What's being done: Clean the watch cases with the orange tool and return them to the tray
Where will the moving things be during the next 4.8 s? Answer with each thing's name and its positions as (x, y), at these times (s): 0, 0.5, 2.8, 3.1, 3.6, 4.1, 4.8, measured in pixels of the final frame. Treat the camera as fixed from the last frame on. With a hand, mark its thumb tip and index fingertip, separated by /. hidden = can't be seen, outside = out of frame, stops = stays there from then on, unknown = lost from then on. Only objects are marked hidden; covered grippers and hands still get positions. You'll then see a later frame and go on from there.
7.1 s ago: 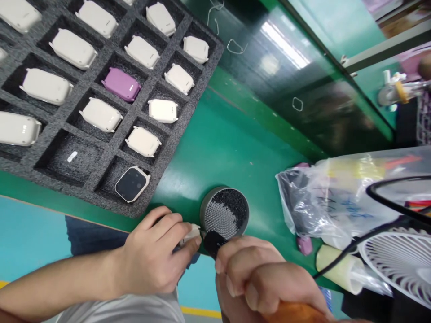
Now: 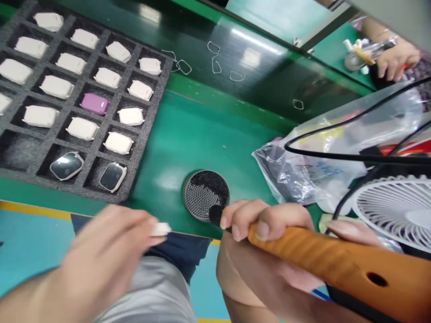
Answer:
orange electric screwdriver: (323, 260) (254, 253) (310, 267) (286, 256) (264, 254) (227, 244) (216, 238)
white smartwatch case: (158, 231) (173, 212) (191, 197) (174, 213) (173, 214) (178, 216) (177, 215)
left hand: (157, 235)/(168, 224) (168, 223)/(183, 216) (190, 202)/(203, 195) (174, 220)/(185, 214) (176, 224)/(184, 218) (177, 225)/(186, 217) (179, 225)/(185, 216)

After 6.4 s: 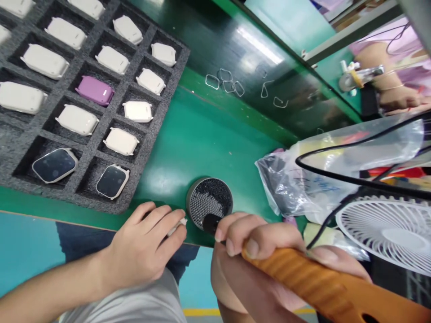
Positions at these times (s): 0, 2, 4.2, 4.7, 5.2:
orange electric screwdriver: (310, 280) hidden hidden (310, 267) (300, 255)

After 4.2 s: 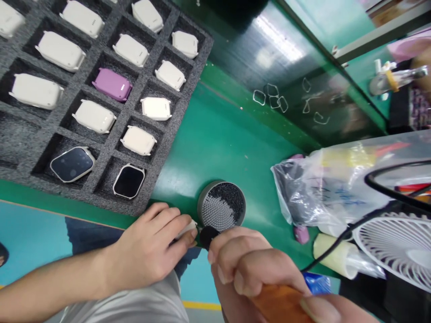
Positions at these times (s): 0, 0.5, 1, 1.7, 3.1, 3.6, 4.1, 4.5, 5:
orange electric screwdriver: hidden (358, 303) (347, 290) (309, 307) hidden hidden hidden hidden outside
white smartwatch case: (189, 228) (184, 229) (187, 227) (187, 226) outside (6, 140) stops
white smartwatch case: hidden hidden hidden hidden outside outside (94, 184) (194, 228) (192, 228)
left hand: (184, 238)/(193, 234) (184, 243)/(195, 232) (182, 244)/(194, 233) (191, 244)/(194, 232) outside outside unknown

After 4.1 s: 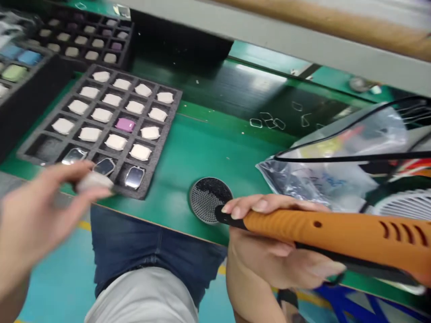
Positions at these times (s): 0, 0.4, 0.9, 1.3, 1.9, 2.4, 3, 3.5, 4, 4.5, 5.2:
orange electric screwdriver: (323, 233) (289, 213) (273, 211) (268, 236) (238, 225) (214, 212) (257, 209) (258, 210) (262, 231) (236, 216) (221, 214)
white smartwatch case: (117, 175) (179, 203) (182, 208) (181, 214) (179, 211) stops
right hand: (342, 267)/(303, 204) (301, 239)/(273, 192) (292, 237)/(260, 195) (301, 253)/(270, 224) (266, 226)/(229, 223) (236, 211)/(201, 214) (296, 226)/(257, 192) (311, 233)/(254, 189) (296, 239)/(268, 209) (259, 222)/(239, 198) (238, 235)/(222, 199)

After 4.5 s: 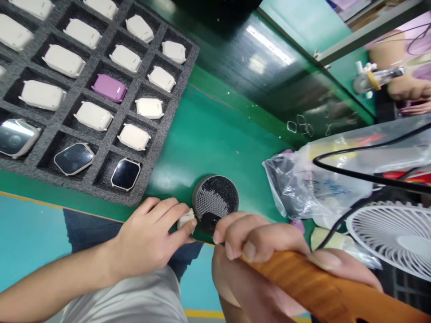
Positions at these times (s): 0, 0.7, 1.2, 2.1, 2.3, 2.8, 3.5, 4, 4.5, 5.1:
orange electric screwdriver: (306, 283) (304, 300) (350, 286) (335, 296) (316, 287) (293, 277) (342, 290) (347, 271) (340, 267) (321, 290)

